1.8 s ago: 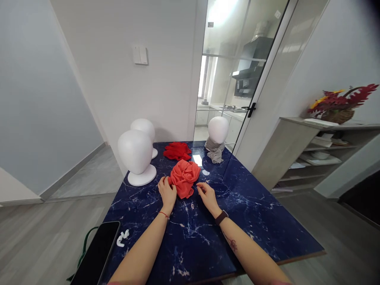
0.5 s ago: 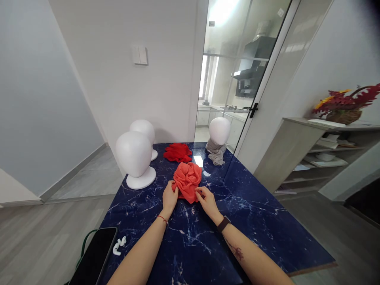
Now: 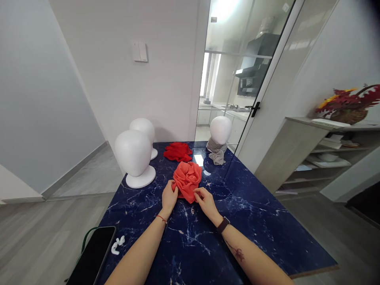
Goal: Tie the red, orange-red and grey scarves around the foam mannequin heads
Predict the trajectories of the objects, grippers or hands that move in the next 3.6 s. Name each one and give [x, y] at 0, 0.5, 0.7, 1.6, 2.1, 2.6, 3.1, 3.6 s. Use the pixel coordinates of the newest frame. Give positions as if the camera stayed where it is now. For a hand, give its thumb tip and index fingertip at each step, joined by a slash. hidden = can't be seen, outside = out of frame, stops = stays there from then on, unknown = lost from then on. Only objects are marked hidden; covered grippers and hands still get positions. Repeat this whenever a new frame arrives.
orange-red scarf: [188, 180] [188, 180] [187, 179] [218, 188] [227, 191] [228, 190] [240, 185] [242, 185]
white foam mannequin head: [135, 157] [135, 157] [135, 157] [135, 157] [135, 157] [134, 156] [153, 156] [184, 170]
left hand: [176, 186]/[177, 183] [176, 187]/[177, 184] [178, 187]/[180, 184] [186, 192]/[189, 184] [152, 181]/[143, 178] [148, 174]/[133, 171] [167, 176]/[152, 172] [189, 192]/[173, 183]
right hand: [196, 193]/[193, 193] [196, 192]/[194, 189] [189, 190]/[194, 175] [226, 190]/[222, 174] [206, 194]/[203, 193] [209, 188]/[209, 193] [245, 179]/[246, 183] [249, 182]/[247, 181]

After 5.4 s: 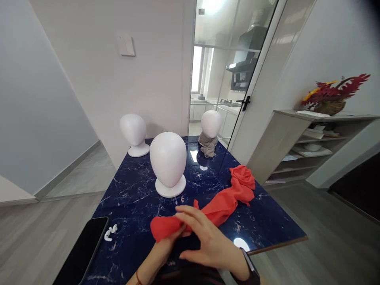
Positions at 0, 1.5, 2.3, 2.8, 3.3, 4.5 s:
orange-red scarf: [218, 207] [209, 162] [192, 132] [199, 170] [195, 198] [195, 198]
left hand: [181, 222]/[184, 226] [149, 176]/[156, 179] [116, 151]/[116, 143] [136, 156]/[141, 150] [154, 184]/[157, 182] [170, 191]/[173, 188]
right hand: [185, 250]/[175, 214] [249, 154]/[240, 140] unknown

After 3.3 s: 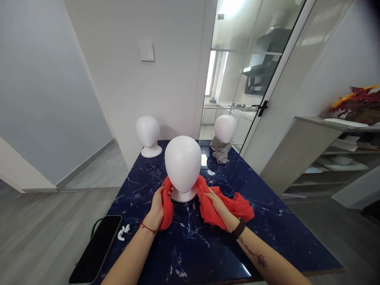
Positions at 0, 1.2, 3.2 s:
orange-red scarf: [209, 206] [209, 206] [197, 218]
left hand: [167, 186]/[171, 185] [183, 196]/[186, 192] [164, 208]/[163, 189]

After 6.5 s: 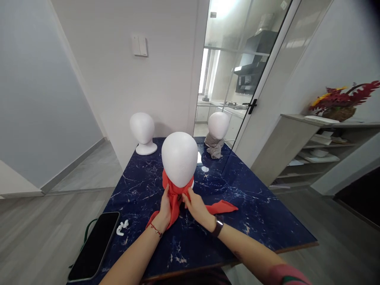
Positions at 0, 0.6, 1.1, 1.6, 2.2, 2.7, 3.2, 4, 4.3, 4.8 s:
left hand: [171, 184]/[179, 183] [172, 191]/[168, 195] [157, 169]/[159, 169] [176, 200]/[175, 196] [178, 198]/[180, 196] [182, 202]/[184, 202] [180, 210]/[177, 203] [180, 198]/[177, 202] [178, 195]/[173, 198] [177, 194]/[173, 193]
right hand: [184, 194]/[184, 197] [179, 192]/[180, 190] [181, 191]/[179, 193] [181, 191]/[180, 191] [188, 202]/[185, 197] [186, 199]/[181, 200] [188, 199]/[190, 198] [182, 211]/[181, 211] [181, 212]/[177, 207] [181, 212]/[177, 209]

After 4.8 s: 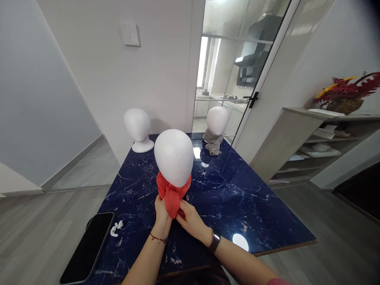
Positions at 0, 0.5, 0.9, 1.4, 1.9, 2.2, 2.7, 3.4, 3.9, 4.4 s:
left hand: [173, 194]/[168, 193] [163, 199]/[163, 195] [170, 197]/[165, 192] [168, 200]/[167, 203] [166, 199]/[166, 201] [169, 201]/[166, 197] [167, 201]/[166, 208] [174, 200]/[174, 204] [168, 200]/[170, 206] unknown
right hand: [176, 213]/[172, 209] [175, 209]/[170, 199] [172, 207]/[169, 198] [174, 204]/[171, 198] [174, 201]/[170, 190] [175, 199]/[170, 189] [180, 194]/[183, 185] [179, 193]/[188, 179] [184, 192]/[188, 197] [192, 183]/[193, 191]

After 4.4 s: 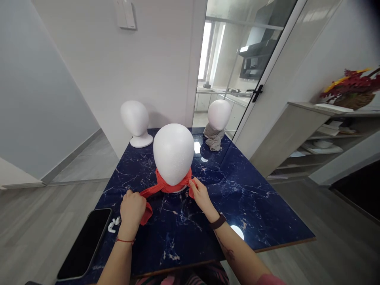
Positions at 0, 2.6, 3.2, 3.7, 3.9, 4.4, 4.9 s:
orange-red scarf: [171, 188] [225, 168] [237, 159] [235, 157] stops
white foam mannequin head: [173, 157] [246, 139] [242, 135] [238, 133] [239, 135] stops
right hand: [191, 180]/[193, 189] [238, 169]/[228, 159] [247, 155]/[245, 153] [241, 151]/[238, 151] [241, 152]/[240, 153] [261, 157]/[257, 158] [230, 159]/[230, 152]

